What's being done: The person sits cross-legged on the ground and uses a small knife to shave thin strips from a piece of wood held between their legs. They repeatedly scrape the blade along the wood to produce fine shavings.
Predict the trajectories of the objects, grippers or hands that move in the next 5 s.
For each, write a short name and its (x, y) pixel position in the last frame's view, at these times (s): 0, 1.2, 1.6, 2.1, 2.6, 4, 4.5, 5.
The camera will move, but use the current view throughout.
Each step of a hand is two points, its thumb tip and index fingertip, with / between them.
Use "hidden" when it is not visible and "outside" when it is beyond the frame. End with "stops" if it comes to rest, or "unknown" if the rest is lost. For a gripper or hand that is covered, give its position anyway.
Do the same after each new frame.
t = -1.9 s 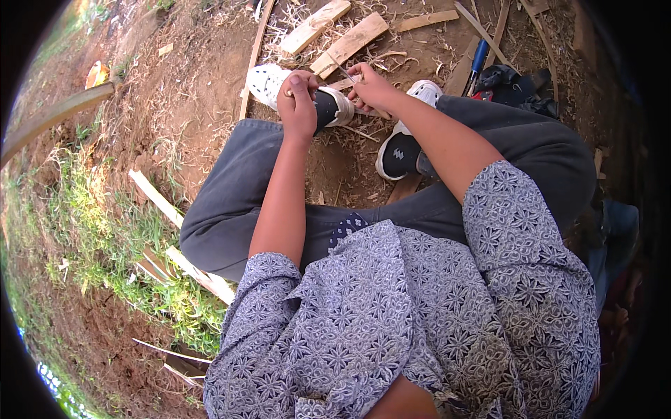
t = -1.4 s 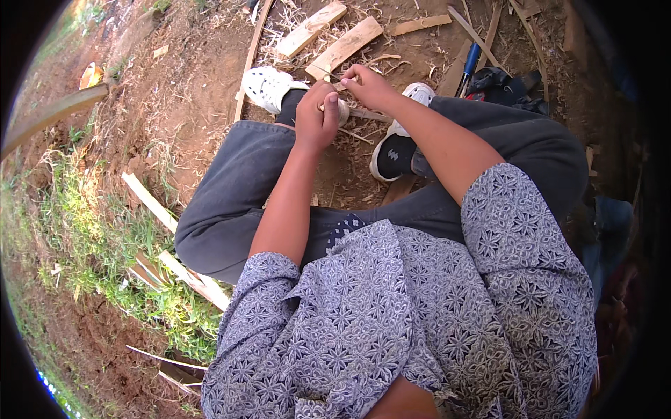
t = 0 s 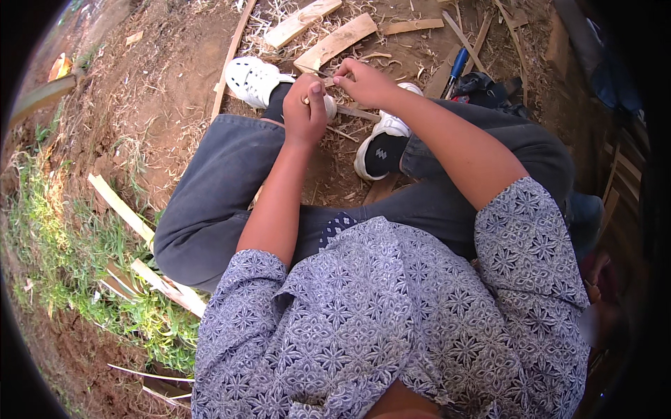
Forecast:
thin pale wooden stick: (307, 98) (312, 95) (327, 73) (316, 71) (318, 68) (300, 91) (321, 68) (326, 66)
small carving knife: (330, 76) (334, 75) (339, 71) (333, 70) (334, 68) (334, 66) (332, 67) (328, 63)
left hand: (316, 80)/(321, 94) (326, 81)/(324, 89) (352, 94)/(341, 100) (328, 82)/(326, 92) (330, 82)/(326, 92) (311, 74)/(315, 88) (329, 82)/(326, 91) (329, 85)/(326, 95)
right hand: (335, 80)/(339, 77) (337, 74)/(346, 75) (339, 73)/(348, 72) (339, 73)/(349, 72) (336, 69)/(346, 71) (337, 68)/(348, 70) (335, 70)/(347, 69) (330, 65)/(338, 65)

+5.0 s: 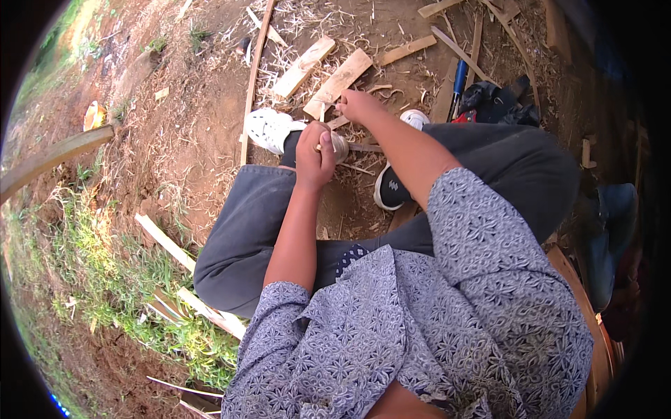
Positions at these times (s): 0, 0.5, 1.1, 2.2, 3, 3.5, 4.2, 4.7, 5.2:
left hand: (326, 133)/(328, 141) (339, 138)/(335, 142) (347, 138)/(339, 142) (345, 136)/(334, 139) (350, 138)/(338, 142) (342, 135)/(333, 141) (335, 132)/(331, 140) (340, 134)/(331, 142) (357, 146)/(343, 149)
right hand: (336, 107)/(344, 105) (341, 115)/(354, 112) (340, 106)/(352, 105) (342, 112)/(358, 111) (346, 107)/(361, 104) (335, 110)/(352, 109) (341, 109)/(358, 109) (346, 107)/(363, 104) (336, 105)/(353, 102)

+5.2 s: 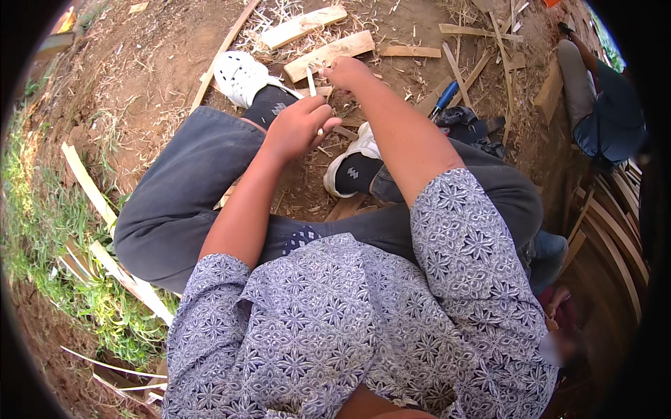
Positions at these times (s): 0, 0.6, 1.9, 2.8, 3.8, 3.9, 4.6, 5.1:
thin pale wooden stick: (312, 88) (308, 86) (306, 83) (303, 83) (301, 82) (300, 80) (305, 87) (308, 86)
left hand: (339, 120)/(322, 118) (339, 116)/(323, 115) (334, 110)/(318, 111) (331, 109)/(315, 112) (326, 103)/(313, 110) (325, 103)/(312, 109) (338, 116)/(322, 115) (339, 117)/(321, 115)
right hand: (318, 73)/(335, 76) (319, 75)/(335, 76) (323, 74)/(340, 81) (315, 69)/(344, 89) (310, 66)/(343, 84) (310, 66)/(343, 84) (332, 69)/(340, 79) (333, 66)/(342, 80)

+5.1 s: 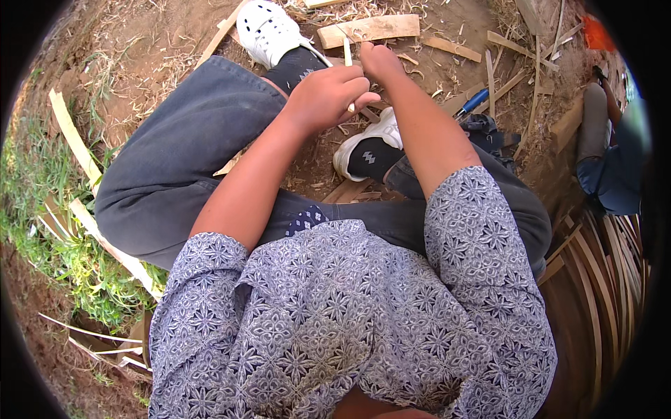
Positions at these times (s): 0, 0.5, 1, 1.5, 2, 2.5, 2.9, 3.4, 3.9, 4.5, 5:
left hand: (375, 99)/(355, 93) (371, 90)/(352, 88) (370, 95)/(354, 91) (376, 100)/(356, 95) (369, 85)/(353, 87) (372, 92)/(356, 89) (373, 91)/(356, 89) (372, 89)/(360, 85) (376, 100)/(357, 94) (373, 93)/(353, 91) (371, 90)/(353, 89)
right hand: (366, 40)/(371, 55) (348, 39)/(359, 66) (350, 42)/(365, 68) (348, 44)/(369, 69) (350, 37)/(370, 60) (353, 39)/(372, 65) (350, 36)/(371, 59) (356, 43)/(370, 69) (353, 40)/(373, 61) (348, 40)/(371, 67) (347, 33)/(364, 57)

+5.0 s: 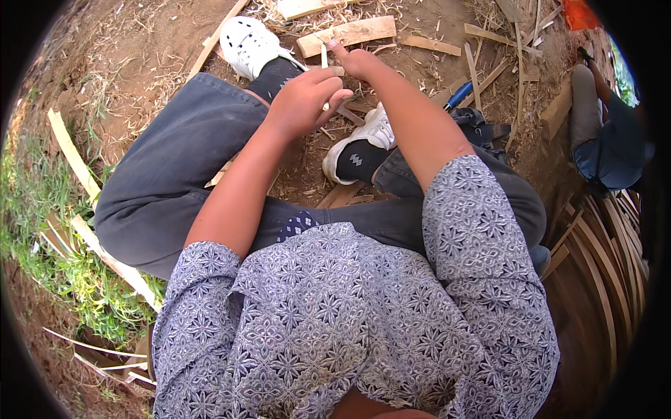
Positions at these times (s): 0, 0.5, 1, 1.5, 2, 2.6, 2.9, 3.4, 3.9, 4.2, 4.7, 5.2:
small carving knife: (328, 46) (332, 50) (333, 46) (338, 62) (345, 58) (342, 62) (340, 64) (338, 67) (332, 63) (332, 57) (340, 62) (334, 57)
left hand: (349, 92)/(332, 94) (359, 106)/(341, 102) (357, 99)/(341, 97) (358, 97)/(342, 96) (361, 99)/(342, 97) (362, 105)/(342, 103) (360, 103)/(341, 101) (358, 110)/(338, 108) (356, 97)/(337, 94) (355, 95)/(339, 95) (352, 89)/(337, 91) (362, 105)/(342, 102)
right hand: (327, 41)/(348, 64) (332, 49)/(362, 66) (332, 42)/(358, 60) (337, 64)/(372, 89) (346, 51)/(371, 74) (338, 55)/(365, 76) (336, 57)/(364, 81) (335, 65)/(362, 87) (334, 57)/(354, 89) (331, 56)/(351, 81) (342, 60)/(360, 85) (333, 57)/(355, 80)

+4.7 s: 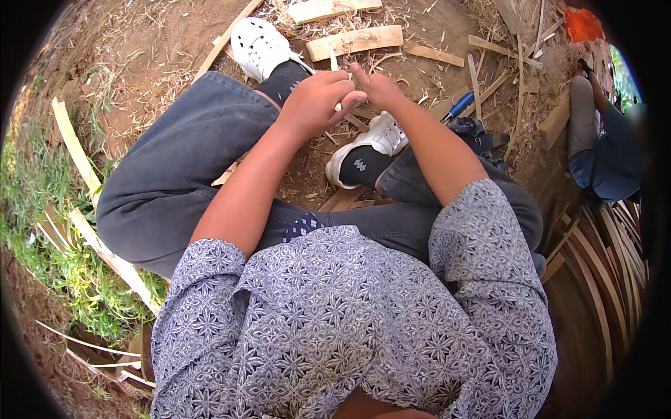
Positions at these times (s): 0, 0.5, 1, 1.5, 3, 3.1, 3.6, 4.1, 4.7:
small carving knife: (347, 68) (342, 63) (349, 66) (347, 60) (337, 58) (341, 62) stops
left hand: (361, 95)/(345, 96) (369, 111)/(350, 107) (369, 105)/(348, 103) (369, 106)/(349, 103) (355, 87)/(342, 90) (358, 88)/(342, 91) (365, 104)/(348, 100) stops
right hand: (350, 66)/(365, 91) (341, 63)/(361, 86) (348, 60)/(360, 87) (348, 56)/(362, 82) (339, 61)/(352, 86) (345, 59)/(361, 83) (341, 61)/(363, 88) (348, 55)/(366, 82) (345, 59)/(362, 82)

